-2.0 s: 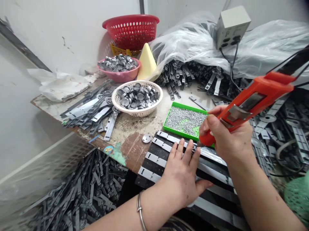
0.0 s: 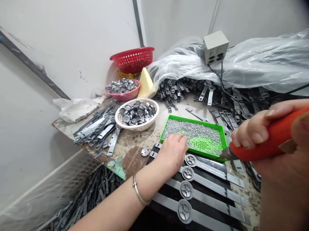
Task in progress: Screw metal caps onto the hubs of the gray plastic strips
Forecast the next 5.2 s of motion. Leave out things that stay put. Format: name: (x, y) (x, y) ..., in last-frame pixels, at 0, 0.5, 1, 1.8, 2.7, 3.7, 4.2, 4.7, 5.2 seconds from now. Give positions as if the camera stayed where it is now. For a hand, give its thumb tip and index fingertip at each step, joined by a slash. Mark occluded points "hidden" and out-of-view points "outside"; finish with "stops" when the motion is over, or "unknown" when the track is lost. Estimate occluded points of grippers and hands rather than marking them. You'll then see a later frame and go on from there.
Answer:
orange electric screwdriver: (282, 136) (298, 126) (294, 102) (283, 99) (231, 112) (253, 111) (234, 135) (218, 139) (215, 137)
left hand: (189, 149)/(187, 140) (193, 148)/(194, 143) (201, 147)/(197, 149) (211, 133)/(203, 142) (192, 138)/(190, 144) (192, 179)/(193, 166) (209, 227)/(200, 180) outside/(196, 179) (211, 230)/(196, 178)
right hand: (289, 117)/(277, 118) (291, 105)/(292, 115) (251, 102)/(255, 110) (245, 101)/(247, 108) (208, 114)/(212, 117) (223, 111)/(227, 116) (201, 140)/(205, 137) (189, 144)/(196, 141) (186, 143)/(193, 140)

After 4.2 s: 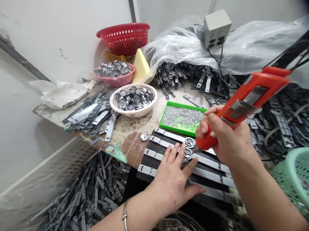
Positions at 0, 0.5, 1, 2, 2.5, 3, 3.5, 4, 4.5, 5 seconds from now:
orange electric screwdriver: (240, 108) (223, 114) (220, 113) (220, 116) (221, 115) (220, 114) (220, 112) (234, 95) (220, 99) (220, 98)
left hand: (205, 192)/(198, 157) (208, 198)/(194, 157) (206, 195)/(193, 156) (207, 195)/(193, 156) unknown
right hand: (206, 116)/(208, 115) (194, 122)/(199, 120) (190, 121)/(196, 119) (189, 123)/(195, 121) (189, 124)/(195, 122) unknown

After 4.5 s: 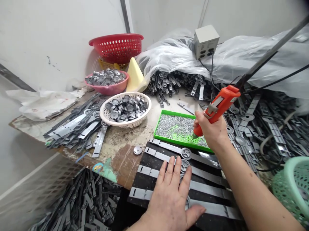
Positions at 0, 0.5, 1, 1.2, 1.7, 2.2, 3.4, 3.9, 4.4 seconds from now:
orange electric screwdriver: (216, 110) (215, 110) (217, 109) (217, 110) (225, 104) (254, 135) hidden (232, 165) (228, 176)
right hand: (195, 113)/(200, 119) (194, 112)/(200, 118) (196, 112)/(200, 118) (195, 113)/(200, 119) (201, 107)/(205, 113) (216, 137)/(218, 144) unknown

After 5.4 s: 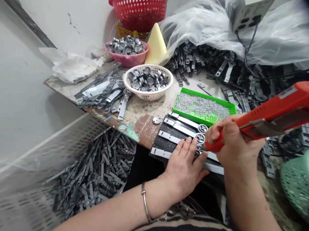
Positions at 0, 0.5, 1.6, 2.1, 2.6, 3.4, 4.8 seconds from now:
orange electric screwdriver: (261, 120) (292, 80) (247, 84) (303, 68) (252, 83) (249, 85) (250, 82)
right hand: (223, 121)/(224, 129) (248, 81)/(249, 89) (221, 86)/(224, 94) (256, 68)/(254, 83) (227, 84)/(231, 91) (224, 87)/(227, 95) (228, 82)/(229, 91)

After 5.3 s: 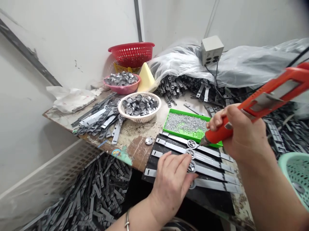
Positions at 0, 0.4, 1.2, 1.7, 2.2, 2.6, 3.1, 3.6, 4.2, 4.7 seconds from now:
orange electric screwdriver: (258, 106) (259, 145) (266, 168) (242, 153) (238, 154) (238, 157) (236, 162) (239, 169) (251, 193) (252, 185)
left hand: (195, 173)/(195, 158) (194, 176)/(190, 175) (201, 208)/(191, 187) (203, 229)/(201, 186) (200, 221)/(199, 185) (200, 218)/(199, 186) (200, 216)/(199, 185) (199, 212)/(199, 188) (197, 189)/(194, 187) (199, 194)/(194, 190)
right hand: (226, 107)/(227, 117) (244, 138)/(235, 147) (224, 166)/(225, 170) (207, 152)/(213, 158) (204, 154)/(210, 162) (203, 158)/(209, 164) (200, 161)/(206, 166) (204, 165)/(210, 169) (228, 187)/(229, 179) (217, 176)/(223, 176)

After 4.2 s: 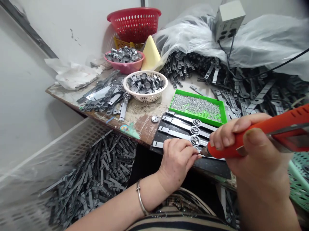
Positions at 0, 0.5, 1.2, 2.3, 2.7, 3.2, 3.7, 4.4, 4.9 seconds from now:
orange electric screwdriver: (267, 135) (266, 132) (249, 121) (244, 122) (242, 124) (241, 124) (241, 125) (241, 126) (240, 130)
left hand: (200, 155)/(197, 154) (202, 159)/(197, 157) (199, 166)/(191, 141) (198, 165)/(191, 141) (195, 157)/(190, 141) stops
right hand: (245, 131)/(242, 132) (231, 129)/(235, 132) (211, 125)/(216, 130) (210, 125)/(214, 131) (210, 124)/(216, 130) (213, 123)/(217, 131) (211, 123)/(216, 131) (213, 124)/(218, 131) (212, 126)/(219, 129)

